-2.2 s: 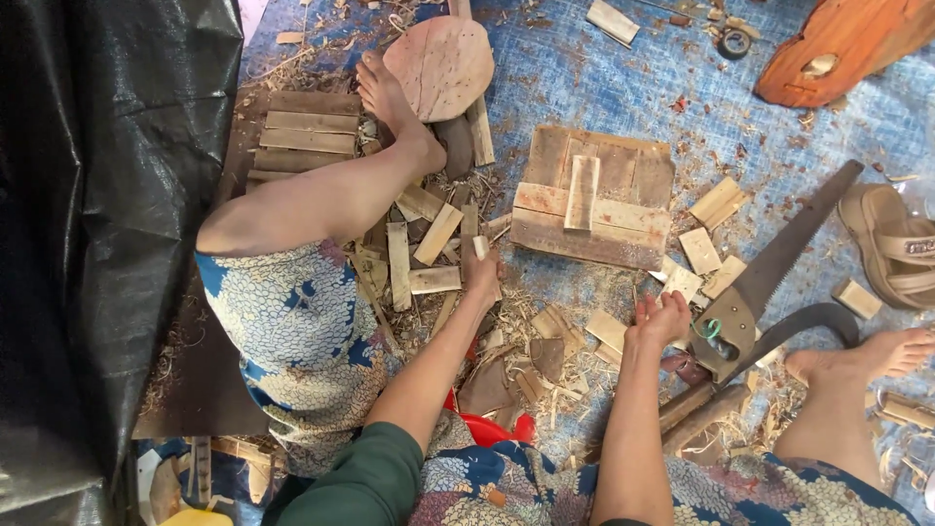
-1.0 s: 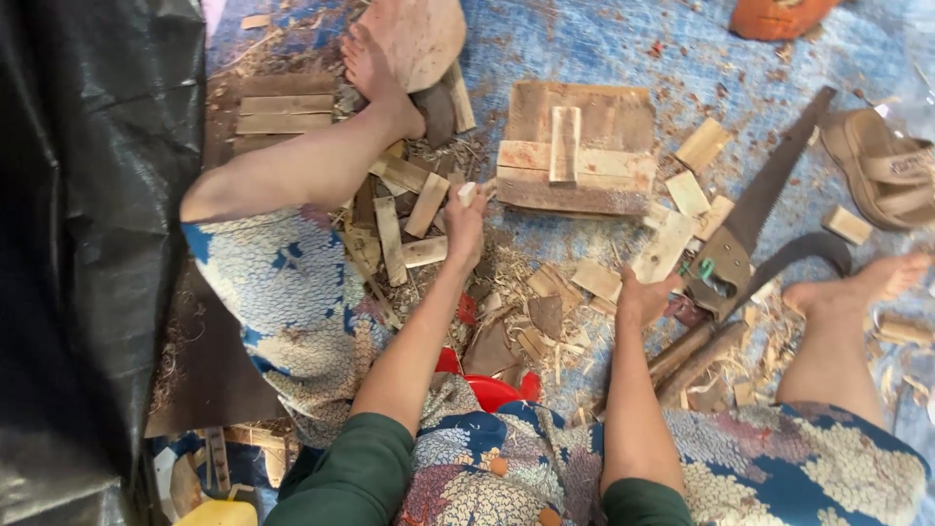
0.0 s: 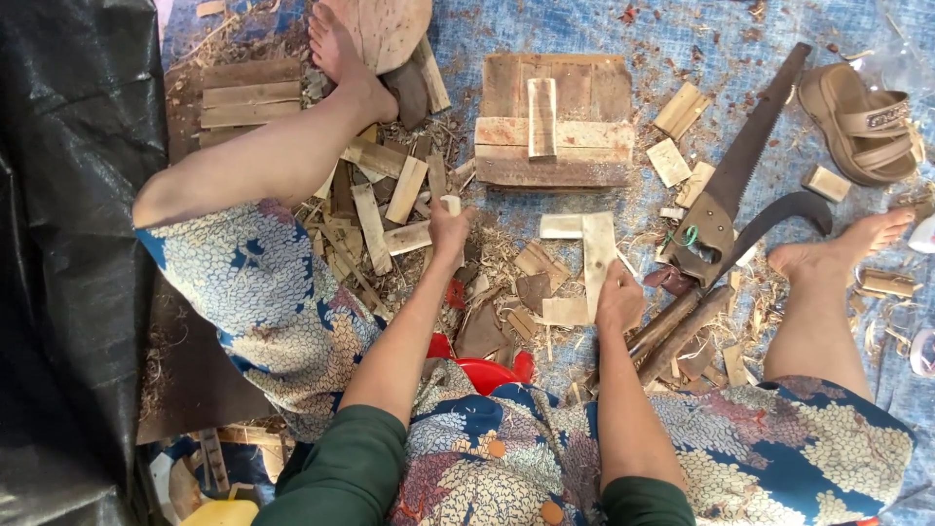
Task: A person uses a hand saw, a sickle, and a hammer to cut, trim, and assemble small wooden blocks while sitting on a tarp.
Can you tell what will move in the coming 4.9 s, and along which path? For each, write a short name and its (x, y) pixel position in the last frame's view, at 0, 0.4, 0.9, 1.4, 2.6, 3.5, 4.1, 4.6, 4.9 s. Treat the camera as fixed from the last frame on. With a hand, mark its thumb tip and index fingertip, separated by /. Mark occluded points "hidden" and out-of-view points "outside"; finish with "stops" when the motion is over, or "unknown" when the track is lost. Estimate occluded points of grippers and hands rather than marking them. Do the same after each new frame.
short pale bamboo slat: (451, 207) (470, 223) (477, 225) (453, 230) (506, 161) stops
short pale bamboo slat: (542, 117) (542, 117) (542, 117) (542, 117) (525, 200) (464, 227) (448, 264) stops
pale U-shaped wooden frame: (598, 263) (593, 260) (611, 252) (623, 255) (623, 255) (622, 249) (601, 250) (584, 242) (583, 243)
left hand: (483, 209)/(452, 197) (491, 224)/(483, 212) (499, 228)/(475, 218) (468, 227)/(446, 223) (488, 170)/(475, 156) (484, 224)/(460, 221) (468, 210)/(444, 196) (468, 207)/(460, 201) (468, 205)/(463, 201)
right hand: (619, 262)/(612, 280) (610, 261)/(605, 272) (627, 264)/(637, 271) (526, 141)/(540, 112) (540, 212)/(534, 200) (620, 262)/(638, 258) (597, 254)/(608, 252) (577, 253)/(588, 251) (569, 255)/(583, 250)

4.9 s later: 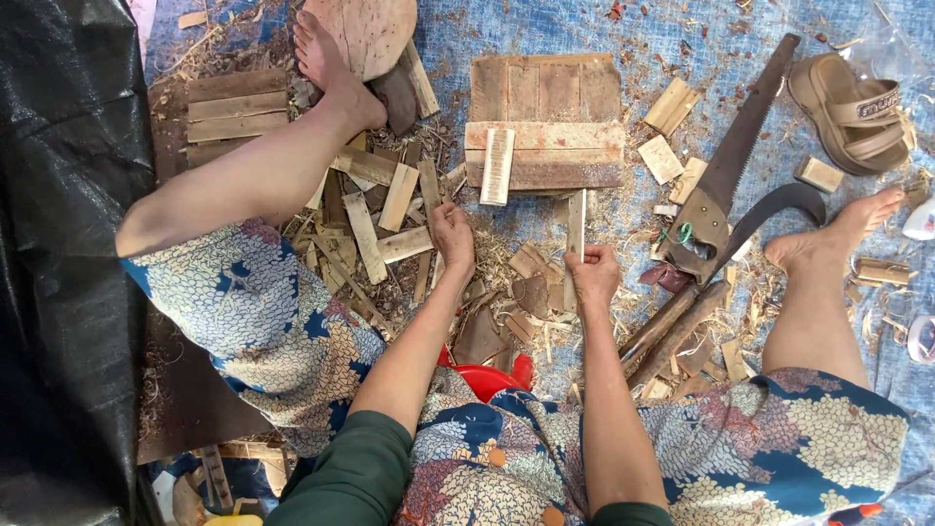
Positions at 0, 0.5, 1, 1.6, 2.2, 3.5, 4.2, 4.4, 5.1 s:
left hand: (459, 210)/(455, 206) (463, 213)/(466, 212) (460, 217)/(466, 216) (459, 215)/(464, 215) (463, 197)/(467, 203) (494, 202)/(492, 200) (479, 193)/(484, 199) (461, 187)/(478, 197) (425, 227)/(432, 221)
right hand: (562, 257)/(576, 252) (555, 259)/(560, 249) (553, 261)/(554, 260) (555, 263)/(558, 260) (573, 265)/(572, 259) (551, 258)/(545, 259) (572, 261)/(571, 254) stops

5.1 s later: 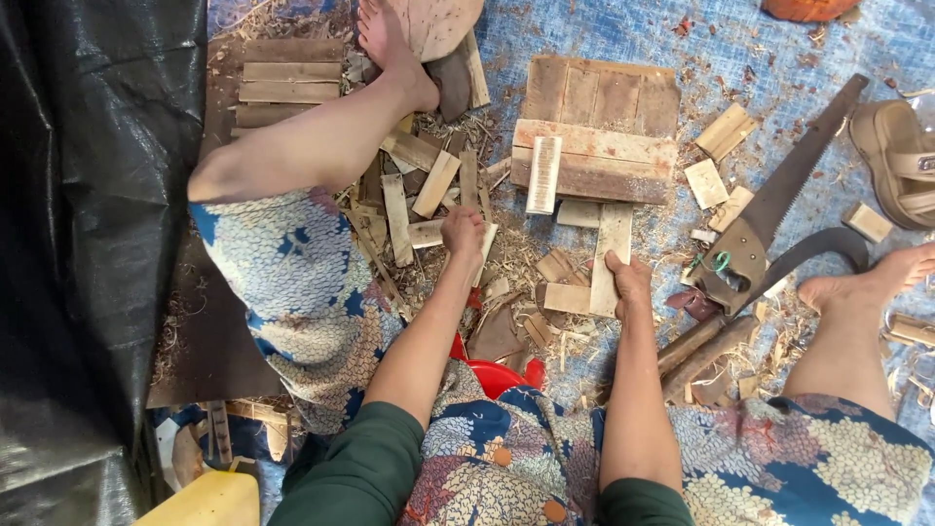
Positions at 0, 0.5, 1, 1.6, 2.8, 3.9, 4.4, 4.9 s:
short pale bamboo slat: (544, 175) (544, 175) (544, 175) (544, 175) (544, 175) (544, 175) (555, 177) (595, 167)
short pale bamboo slat: (484, 251) (484, 251) (484, 251) (484, 251) (484, 251) (483, 238) (469, 218) (519, 161)
pale U-shaped wooden frame: (611, 259) (602, 277) (594, 252) (573, 257) (583, 282) (623, 275) stops
left hand: (465, 211)/(472, 207) (546, 237)/(540, 229) (540, 219)/(539, 225) (585, 251)/(565, 236) (585, 262)/(578, 244) (493, 247)/(473, 238) (501, 222)/(473, 225) (536, 170)/(521, 158)
right hand: (609, 250)/(609, 252) (597, 270)/(597, 268) (585, 272)/(588, 263) (562, 288)/(568, 269) (566, 283)/(576, 266) (668, 264)/(683, 258) (566, 201)/(565, 204) (608, 196)/(603, 210)

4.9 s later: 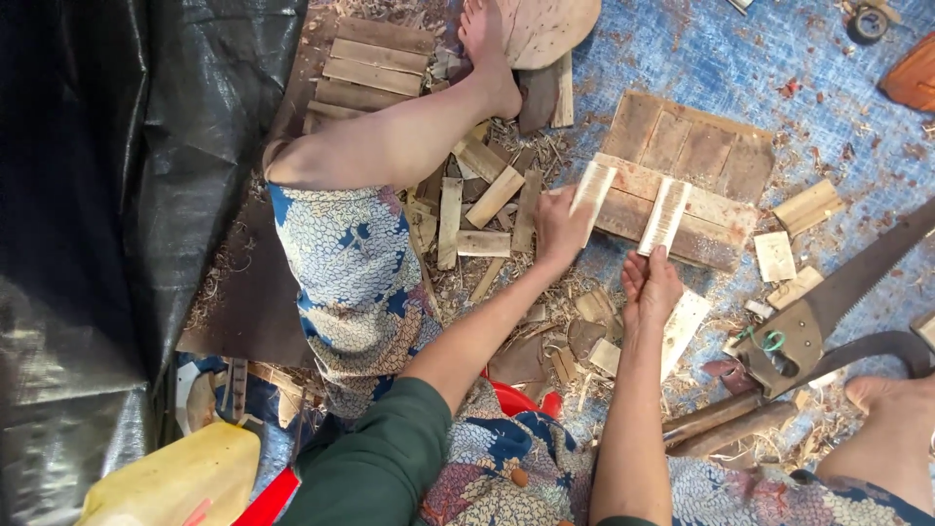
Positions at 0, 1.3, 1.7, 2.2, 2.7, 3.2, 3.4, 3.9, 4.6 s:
U-shaped wooden frame with brown legs: (481, 159) (481, 159) (481, 159) (442, 162) (401, 141) (362, 96) (411, 85) (628, 232) (640, 271)
left hand: (598, 204)/(585, 187) (401, 33)/(394, 36) (496, 154)/(489, 120) (422, 151)/(418, 148) (415, 157)/(402, 119) (403, 81)/(423, 41) (495, 114)/(509, 46) (675, 247)/(713, 250) (663, 281)/(650, 282)
right hand: (667, 245)/(657, 258) (643, 272)/(633, 274) (631, 278)/(623, 276) (627, 276)/(621, 274) (623, 280)/(617, 277) (629, 277)/(622, 273) (648, 262)/(638, 257) (713, 276)/(710, 251) (690, 294)/(768, 270)

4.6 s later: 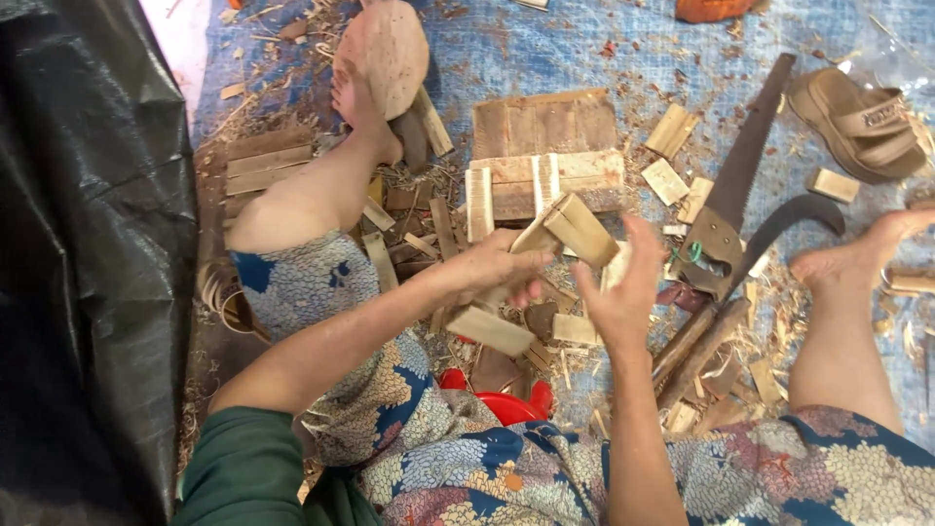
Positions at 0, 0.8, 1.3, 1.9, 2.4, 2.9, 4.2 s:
U-shaped wooden frame with brown legs: (526, 256) (548, 328) (563, 345) (560, 243) (500, 192) (487, 183) (575, 93)
claw hammer with wooden handle: (701, 354) (701, 354) (701, 354) (701, 354) (701, 357) (731, 376) (661, 318)
left hand: (552, 256)/(551, 260) (569, 340)/(575, 338) (588, 321)/(599, 328) (560, 256)/(533, 220) (531, 161)/(488, 167) (512, 154)/(471, 160) (598, 90)/(557, 84)
right hand: (576, 258)/(624, 211) (604, 305)/(612, 282) (604, 293)/(613, 277) (586, 314)/(584, 309) (689, 352)/(720, 358) (722, 349)/(742, 370) (643, 320)/(665, 303)

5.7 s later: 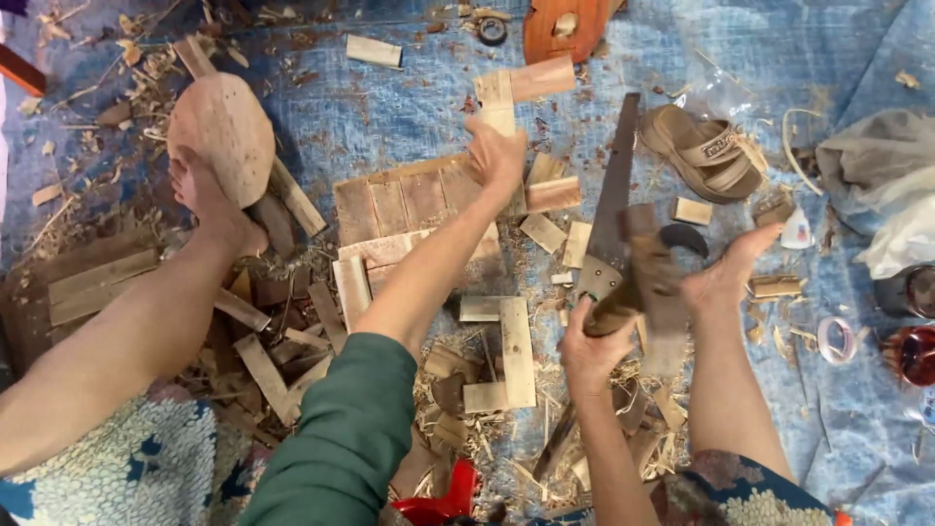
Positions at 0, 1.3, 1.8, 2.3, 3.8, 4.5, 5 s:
U-shaped wooden frame with brown legs: (503, 134) (501, 192) (529, 196) (463, 188) (382, 228) stops
claw hammer with wooden handle: (621, 304) (557, 343) (572, 338) (574, 362) (501, 358) (460, 346) (459, 341)
left hand: (521, 126)/(490, 118) (511, 176)/(478, 163) (522, 163)/(521, 170) (479, 166)/(441, 159) (396, 207)/(363, 209) (388, 209)/(364, 221) (390, 215)/(365, 220)
right hand: (578, 300)/(597, 299) (534, 352)/(545, 358) (546, 349)/(560, 354) (542, 375)/(562, 377) (495, 361)/(508, 363) (465, 365)/(473, 353) (458, 362)/(465, 347)

